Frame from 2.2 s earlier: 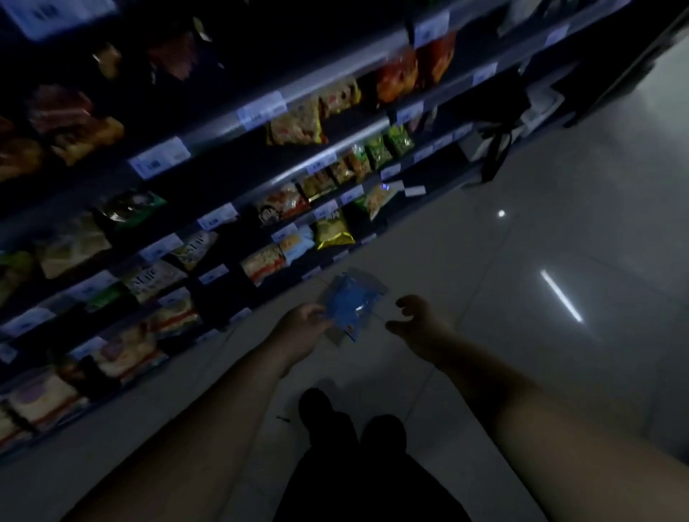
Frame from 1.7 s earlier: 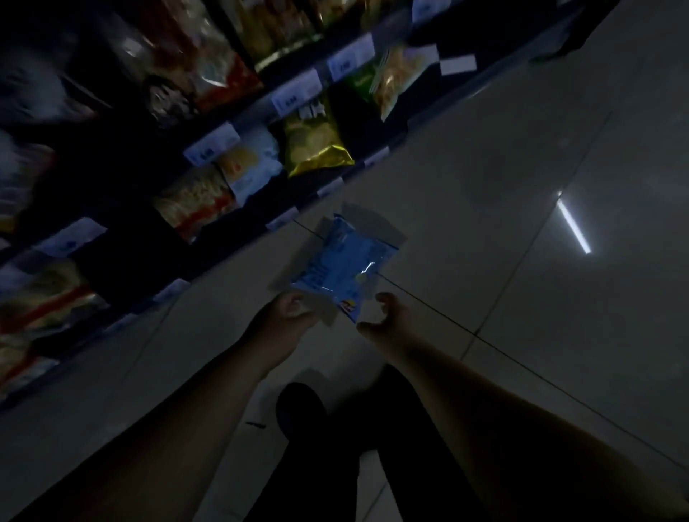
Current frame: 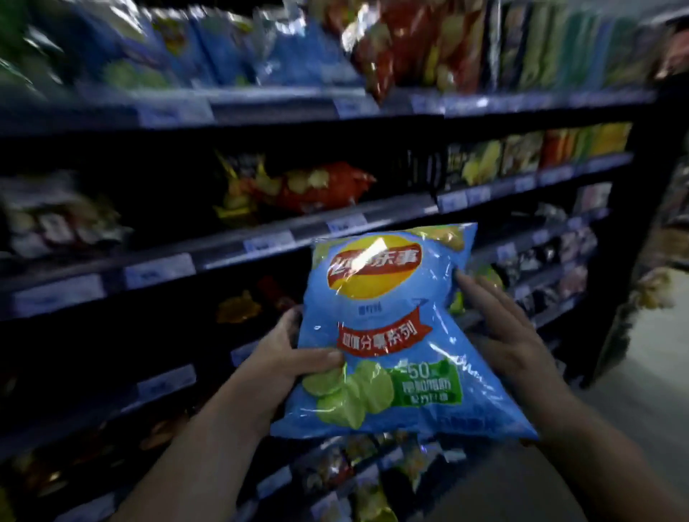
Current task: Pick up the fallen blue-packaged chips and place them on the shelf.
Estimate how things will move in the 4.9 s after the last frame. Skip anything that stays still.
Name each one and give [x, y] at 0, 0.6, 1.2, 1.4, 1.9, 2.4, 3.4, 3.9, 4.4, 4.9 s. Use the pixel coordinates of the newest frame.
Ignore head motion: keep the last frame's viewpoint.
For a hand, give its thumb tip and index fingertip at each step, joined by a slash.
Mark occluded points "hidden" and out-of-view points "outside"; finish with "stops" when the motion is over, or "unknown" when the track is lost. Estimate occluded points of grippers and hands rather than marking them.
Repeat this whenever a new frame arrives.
large light-blue Lay's chip bag: [390, 334] [238, 198] outside outside [134, 39] [134, 41] [121, 39] [118, 35] [135, 26] [146, 28]
large light-blue Lay's chip bag: [301, 54] [301, 54] [301, 54] [301, 54] [301, 54] [301, 54] [301, 54] [301, 54] [298, 71] [298, 50]
large light-blue Lay's chip bag: [124, 52] [124, 52] hidden hidden hidden hidden [209, 28] [212, 26] [255, 17] [255, 17]
left hand: [351, 378]/[342, 318] [189, 239]/[162, 163] [194, 28]/outside [157, 21]/outside [142, 86]/[94, 50] [138, 88]/[89, 43] [132, 92]/[75, 41] [129, 90]/[70, 33] [155, 70]/outside [307, 49]/[259, 38]
right hand: [448, 337]/[435, 309] [252, 238]/[274, 166] [231, 19]/outside [197, 17]/outside [215, 71]/[201, 62] [198, 92]/[202, 96] [194, 67]/[204, 66] [198, 77]/[203, 74] [291, 80]/[330, 38] [331, 58]/[340, 44]

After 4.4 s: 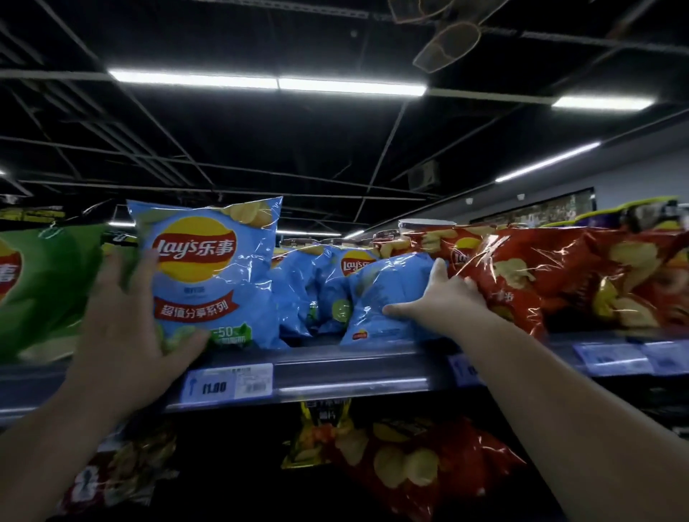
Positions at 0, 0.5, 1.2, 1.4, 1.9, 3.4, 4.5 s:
large light-blue Lay's chip bag: [392, 298] [387, 284] [384, 265] [379, 269] [358, 262] [360, 268] [355, 270]
left hand: [207, 320]/[160, 247] [402, 283]/[348, 265] [363, 312]/[369, 271] [347, 284]/[336, 248] [351, 277]/[310, 246] [418, 319]/[395, 250] [343, 293]/[301, 253]
right hand: [383, 307]/[438, 256] [437, 284]/[450, 269] [367, 300]/[411, 265] [398, 299]/[411, 275] [408, 270]/[406, 269] [459, 309]/[473, 264] [347, 293]/[393, 255]

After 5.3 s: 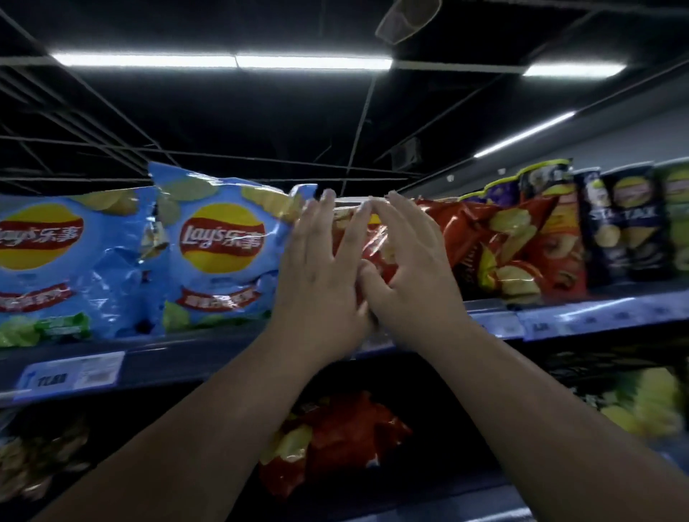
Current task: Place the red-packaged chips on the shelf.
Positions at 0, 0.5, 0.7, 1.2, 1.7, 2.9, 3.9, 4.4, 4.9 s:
large red Lay's chip bag: [377, 248] [421, 243] [385, 231] [388, 220] [397, 251] [427, 169] [379, 243] [416, 237] [416, 237]
large red Lay's chip bag: [501, 250] [501, 250] [501, 250] [501, 250] [501, 250] [501, 250] [501, 250] [485, 244] [463, 244]
left hand: [372, 282]/[354, 200] [401, 281]/[373, 219] [372, 258]/[346, 224] [338, 238]/[338, 225] [356, 258]/[351, 251] [410, 190]/[349, 175] [373, 289]/[346, 219] [467, 276]/[451, 215] [469, 287]/[448, 228]
right hand: [360, 261]/[368, 199] [453, 271]/[452, 260] [434, 264]/[440, 251] [417, 241]/[422, 221] [400, 270]/[425, 245] [403, 222]/[441, 184] [381, 274]/[396, 264] [484, 261]/[518, 226] [466, 272]/[501, 230]

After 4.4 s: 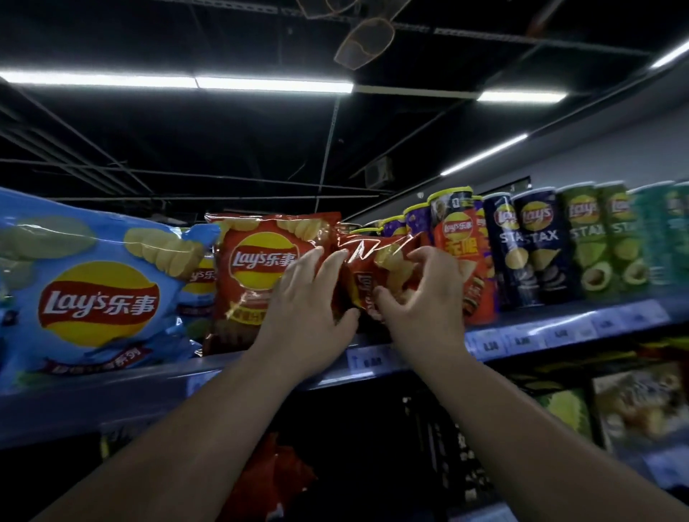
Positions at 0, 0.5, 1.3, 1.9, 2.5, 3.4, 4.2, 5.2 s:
large red Lay's chip bag: [264, 280] [264, 280] [264, 280] [243, 274] [264, 275] [252, 269] stops
large red Lay's chip bag: [382, 271] [375, 270] [394, 246] [369, 262] [371, 252] [375, 257] stops
large red Lay's chip bag: [269, 479] [269, 479] [269, 479] [269, 479] [269, 479] [241, 506] [157, 511] outside
left hand: [360, 307]/[343, 244] [369, 316]/[348, 255] [388, 251]/[351, 204] [347, 288]/[308, 219] [337, 281]/[304, 247] outside/[236, 468] outside/[172, 515] outside
right hand: [378, 290]/[410, 254] [375, 298]/[410, 255] [401, 221]/[386, 173] [399, 306]/[407, 258] [332, 295]/[362, 229] outside/[261, 471] outside/[220, 498] outside/[373, 501]

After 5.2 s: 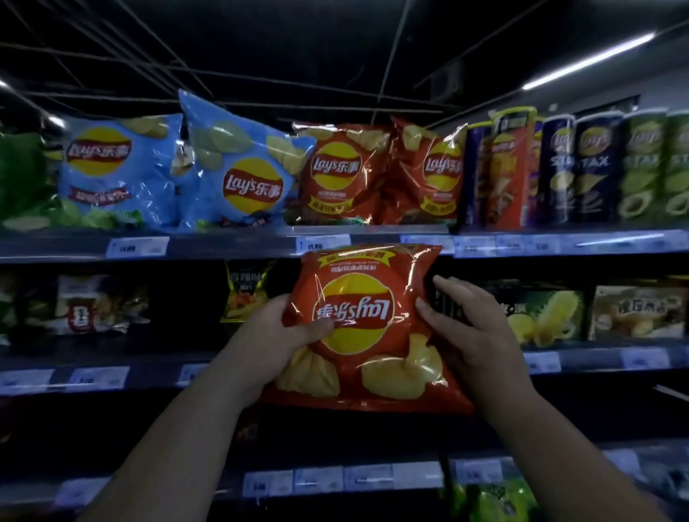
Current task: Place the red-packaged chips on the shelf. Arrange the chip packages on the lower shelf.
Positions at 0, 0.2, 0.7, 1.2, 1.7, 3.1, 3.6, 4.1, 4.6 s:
large light-blue Lay's chip bag: [243, 172] [243, 172] [243, 172] [243, 172] [243, 172] [228, 178] [225, 172] [217, 173] [196, 183]
large red Lay's chip bag: [364, 328] [384, 315] [421, 190] [409, 101] [380, 170] [369, 174] stops
left hand: [341, 326]/[324, 304] [371, 323]/[345, 257] [425, 179]/[473, 147] [392, 164]/[345, 114] [366, 196]/[338, 187] [207, 165]/[201, 166] [221, 178]/[184, 151] [213, 178]/[179, 151] [155, 239]/[131, 196]
right hand: [425, 318]/[412, 294] [487, 311]/[454, 284] [432, 215]/[456, 155] [424, 114]/[434, 113] [384, 205]/[405, 197] [225, 189]/[271, 163] [225, 191]/[267, 161] [225, 188]/[271, 151] [192, 242]/[217, 198]

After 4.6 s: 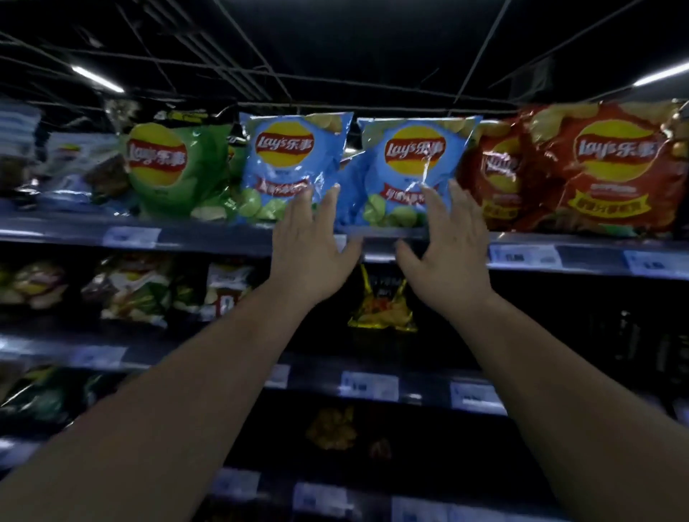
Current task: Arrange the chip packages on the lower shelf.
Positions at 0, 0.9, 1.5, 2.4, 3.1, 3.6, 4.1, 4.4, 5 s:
left hand: [360, 232]/[333, 184] outside outside outside outside outside outside outside outside
right hand: [400, 239]/[426, 190] outside outside outside outside outside outside outside outside

